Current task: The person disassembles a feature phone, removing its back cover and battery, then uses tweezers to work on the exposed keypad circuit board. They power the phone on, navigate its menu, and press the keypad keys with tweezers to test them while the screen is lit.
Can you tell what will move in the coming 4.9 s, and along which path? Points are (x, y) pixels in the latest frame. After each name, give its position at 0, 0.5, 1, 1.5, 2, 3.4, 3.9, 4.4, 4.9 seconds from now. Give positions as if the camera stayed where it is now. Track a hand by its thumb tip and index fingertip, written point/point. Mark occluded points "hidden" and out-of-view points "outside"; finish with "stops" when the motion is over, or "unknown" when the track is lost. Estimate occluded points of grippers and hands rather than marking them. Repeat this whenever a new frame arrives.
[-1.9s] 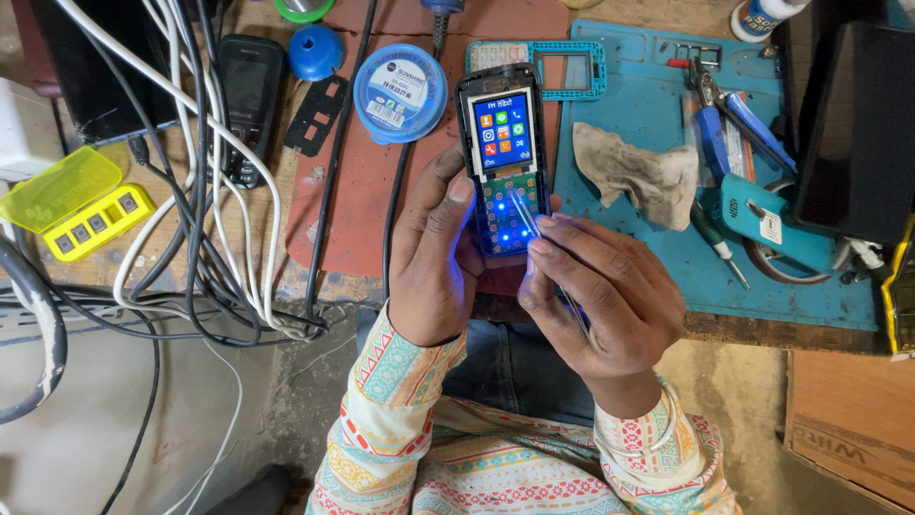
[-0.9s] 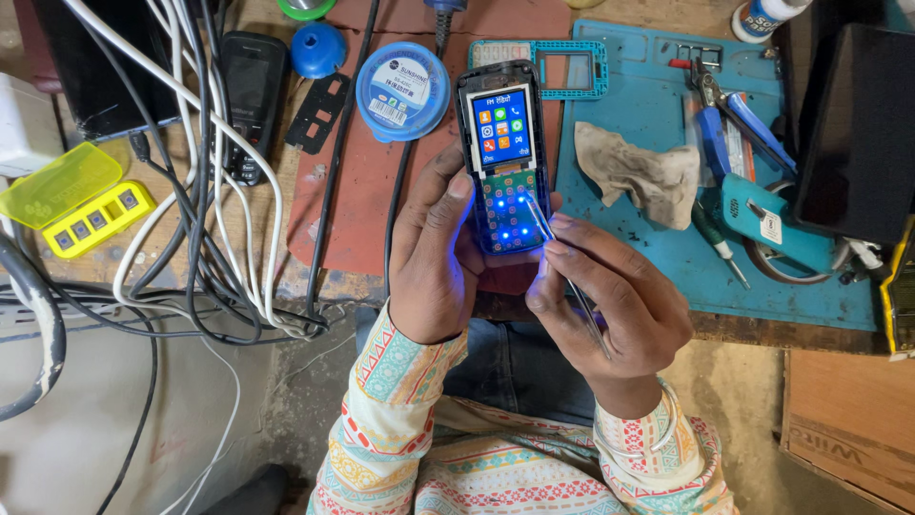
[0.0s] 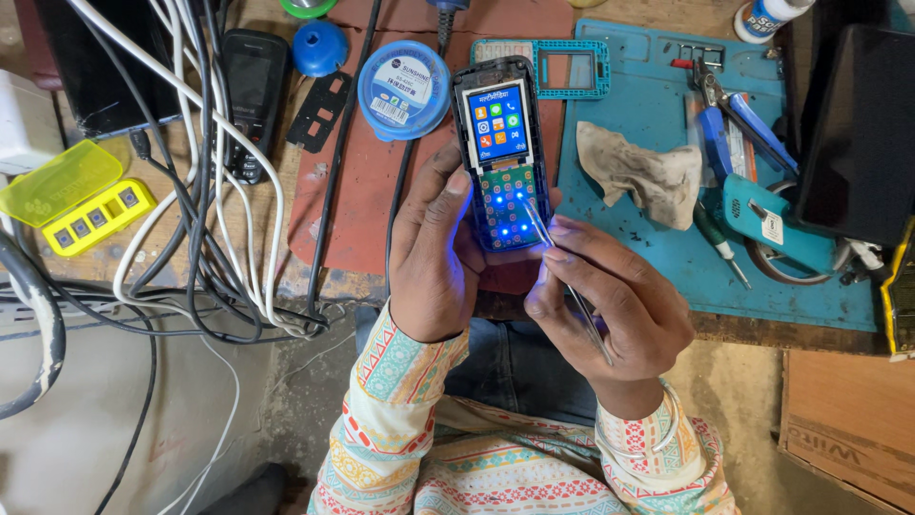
metal tweezers: (568, 280) (558, 275) (556, 275) (556, 277) (555, 276) (556, 276) (565, 271) (552, 260) (553, 264)
right hand: (531, 268)/(561, 251) (529, 263)/(551, 249) (533, 257)/(548, 248) (525, 267)/(549, 251) (522, 267)/(548, 250) (524, 265)/(550, 249) (532, 260)/(558, 242) (531, 248)/(546, 233) (529, 252)/(548, 235)

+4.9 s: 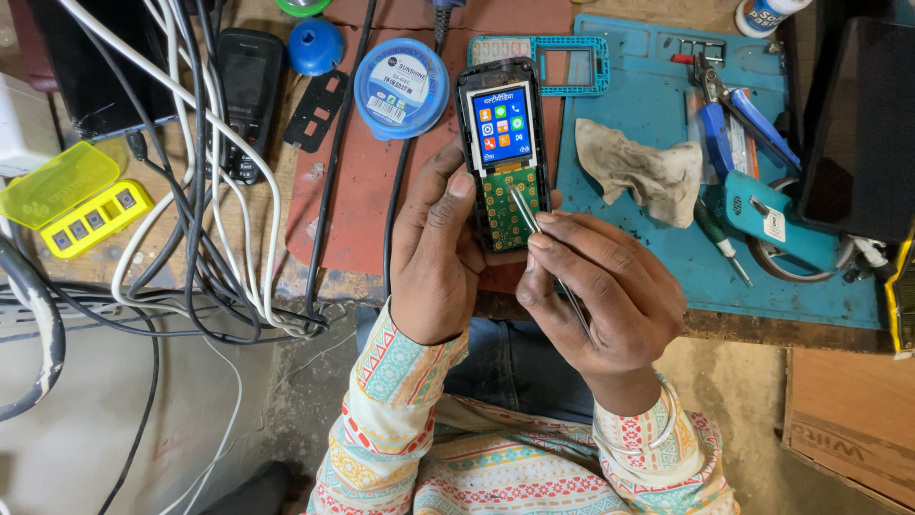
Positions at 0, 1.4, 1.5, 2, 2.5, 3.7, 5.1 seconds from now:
left hand: (456, 180)/(482, 138) (456, 174)/(487, 133) (457, 174)/(488, 133) (456, 172)/(486, 128) (456, 178)/(475, 133) (511, 219)/(480, 126) (523, 230)/(482, 134)

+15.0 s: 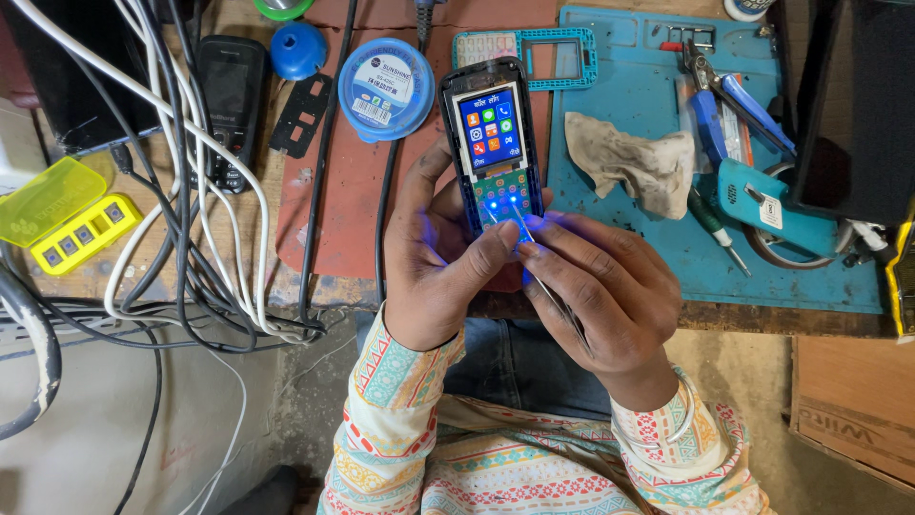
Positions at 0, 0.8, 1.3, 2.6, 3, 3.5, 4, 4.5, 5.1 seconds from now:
metal tweezers: (543, 280) (546, 273) (545, 278) (575, 264) (567, 279) (554, 274) stops
right hand: (526, 269)/(532, 244) (528, 266)/(537, 243) (528, 266)/(532, 247) (559, 261)/(570, 227) (542, 260)/(561, 236) (526, 263)/(546, 233) (532, 258)/(542, 236) stops

